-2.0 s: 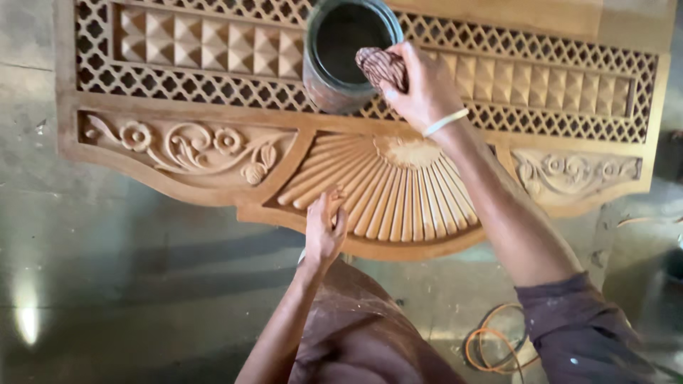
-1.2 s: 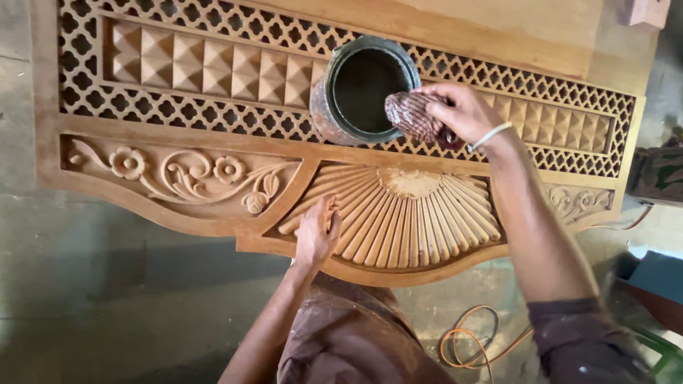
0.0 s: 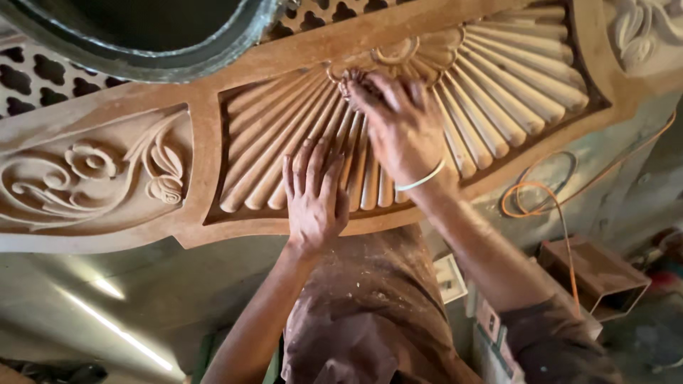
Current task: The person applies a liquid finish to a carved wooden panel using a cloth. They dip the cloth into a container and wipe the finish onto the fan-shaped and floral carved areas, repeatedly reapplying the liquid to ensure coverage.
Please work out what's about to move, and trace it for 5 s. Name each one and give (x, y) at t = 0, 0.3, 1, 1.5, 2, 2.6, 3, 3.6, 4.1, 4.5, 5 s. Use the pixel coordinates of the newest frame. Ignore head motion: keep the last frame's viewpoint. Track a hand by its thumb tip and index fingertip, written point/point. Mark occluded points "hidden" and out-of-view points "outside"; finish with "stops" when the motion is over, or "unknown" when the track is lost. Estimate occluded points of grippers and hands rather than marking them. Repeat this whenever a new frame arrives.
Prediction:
brown patterned cloth: (355, 85) (441, 55) (362, 88) (387, 84) (393, 81) (376, 83) (433, 63) (434, 62) (443, 67) (437, 73) (411, 96)
left hand: (339, 188)/(337, 154) (338, 190)/(338, 155) (338, 185)/(338, 152) (335, 186)/(336, 151) (335, 182)/(333, 151) (337, 179)/(337, 146) (335, 175)/(339, 149) (335, 175)/(339, 149) (333, 177)/(338, 154) (336, 180)/(340, 154) (339, 177)/(342, 153)
right hand: (385, 113)/(368, 92) (458, 64)/(445, 44) (385, 98)/(366, 74) (395, 103)/(375, 70) (411, 98)/(406, 67) (394, 99)/(380, 71) (453, 79)/(439, 52) (432, 78)/(428, 51) (450, 78)/(447, 50) (450, 80)/(451, 52) (410, 106)/(414, 85)

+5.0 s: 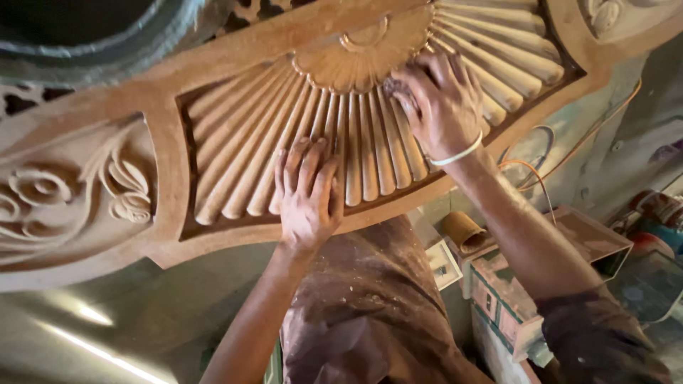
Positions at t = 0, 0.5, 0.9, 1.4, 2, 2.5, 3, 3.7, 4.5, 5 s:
brown patterned cloth: (397, 85) (353, 60) (353, 102) (398, 125) outside outside outside (280, 134) (232, 141) (259, 149)
left hand: (332, 178)/(332, 153) (330, 188)/(327, 160) (335, 187)/(325, 165) (352, 188)/(344, 167) (304, 170)/(278, 145) (268, 174)/(241, 156) (291, 159)/(258, 139) (269, 208)/(237, 205) (266, 236)/(234, 237) (265, 236)/(233, 236)
right hand: (397, 95)/(400, 73) (357, 75)/(349, 55) (358, 110)/(348, 103) (405, 138)/(388, 113) outside outside outside (285, 139)/(267, 117) (278, 145)/(242, 147) (297, 153)/(266, 156)

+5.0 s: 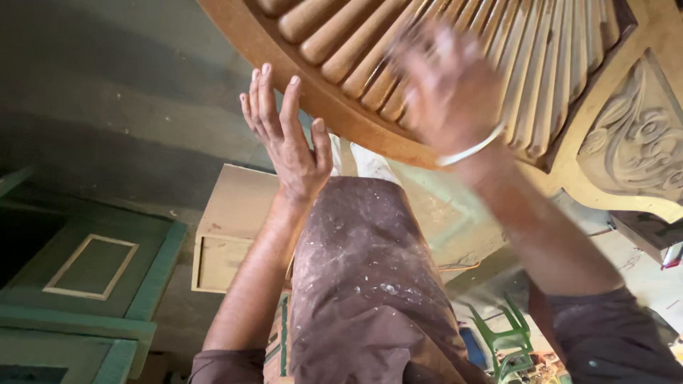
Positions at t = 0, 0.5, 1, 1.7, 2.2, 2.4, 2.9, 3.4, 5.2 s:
brown patterned cloth: (409, 48) (413, 121) (388, 90) (369, 78) (470, 40) (407, 115) (397, 127) (427, 61) hidden
left hand: (316, 115)/(292, 78) (320, 108)/(303, 71) (320, 107)/(298, 69) (321, 104)/(311, 64) (323, 98)/(314, 62) (326, 96)/(321, 59) (326, 99)/(324, 60) (323, 95)/(301, 51) unknown
right hand: (424, 90)/(410, 60) (424, 137)/(419, 120) (404, 95)/(385, 89) (386, 91)/(367, 73) (455, 52)/(448, 35) (431, 123)/(411, 108) (411, 143)/(401, 123) (428, 91)/(423, 66) unknown

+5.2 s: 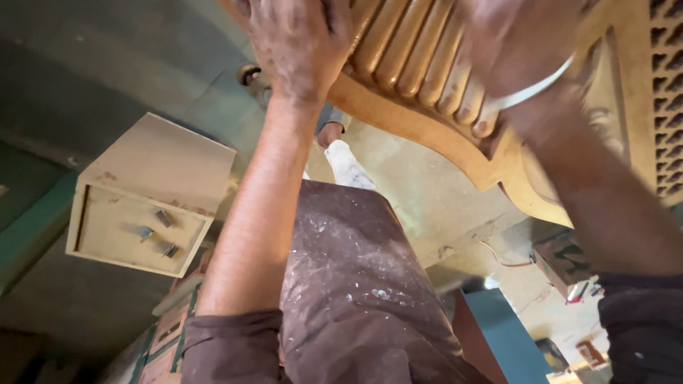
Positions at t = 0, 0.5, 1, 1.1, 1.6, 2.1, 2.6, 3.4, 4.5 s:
brown patterned cloth: hidden hidden hidden (448, 53) (438, 56) (448, 44) (458, 31) outside hidden

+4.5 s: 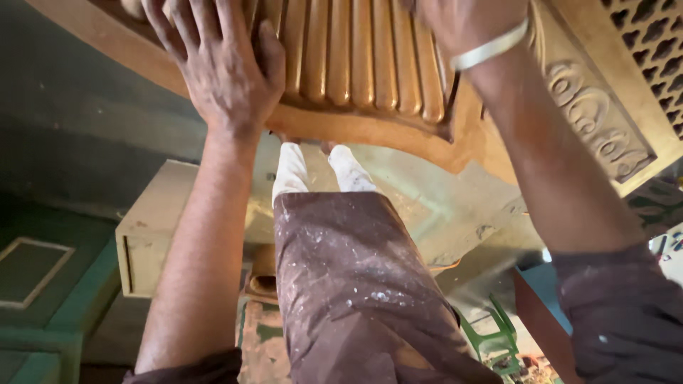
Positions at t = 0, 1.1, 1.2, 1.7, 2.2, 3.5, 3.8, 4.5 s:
brown patterned cloth: hidden (408, 104) (368, 103) (432, 118) (437, 13) hidden hidden outside
left hand: (259, 26)/outside (257, 18)/outside (251, 19)/outside (256, 14)/outside (254, 5)/outside outside outside outside

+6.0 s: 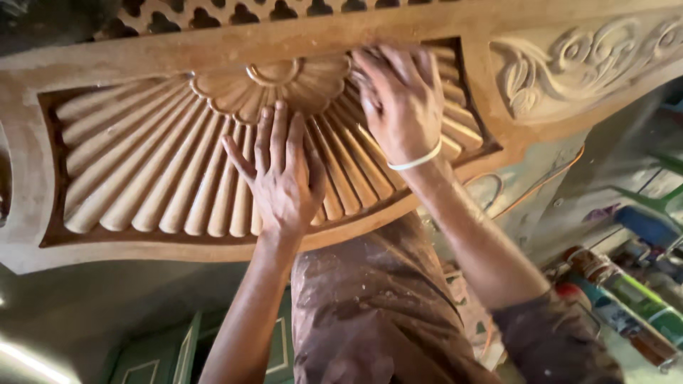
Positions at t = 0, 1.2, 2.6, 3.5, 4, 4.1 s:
brown patterned cloth: (365, 66) (400, 42) (464, 69) (468, 32) (496, 99) (492, 23)
left hand: (310, 153)/(292, 112) (309, 146)/(293, 104) (313, 140)/(301, 99) (316, 134)/(301, 97) (318, 138)/(304, 98) (316, 141)/(304, 102)
right hand: (377, 73)/(377, 53) (417, 48)/(417, 33) (458, 75)/(472, 59) (466, 62)/(484, 15) (500, 112)/(517, 77) (492, 43)/(507, 2)

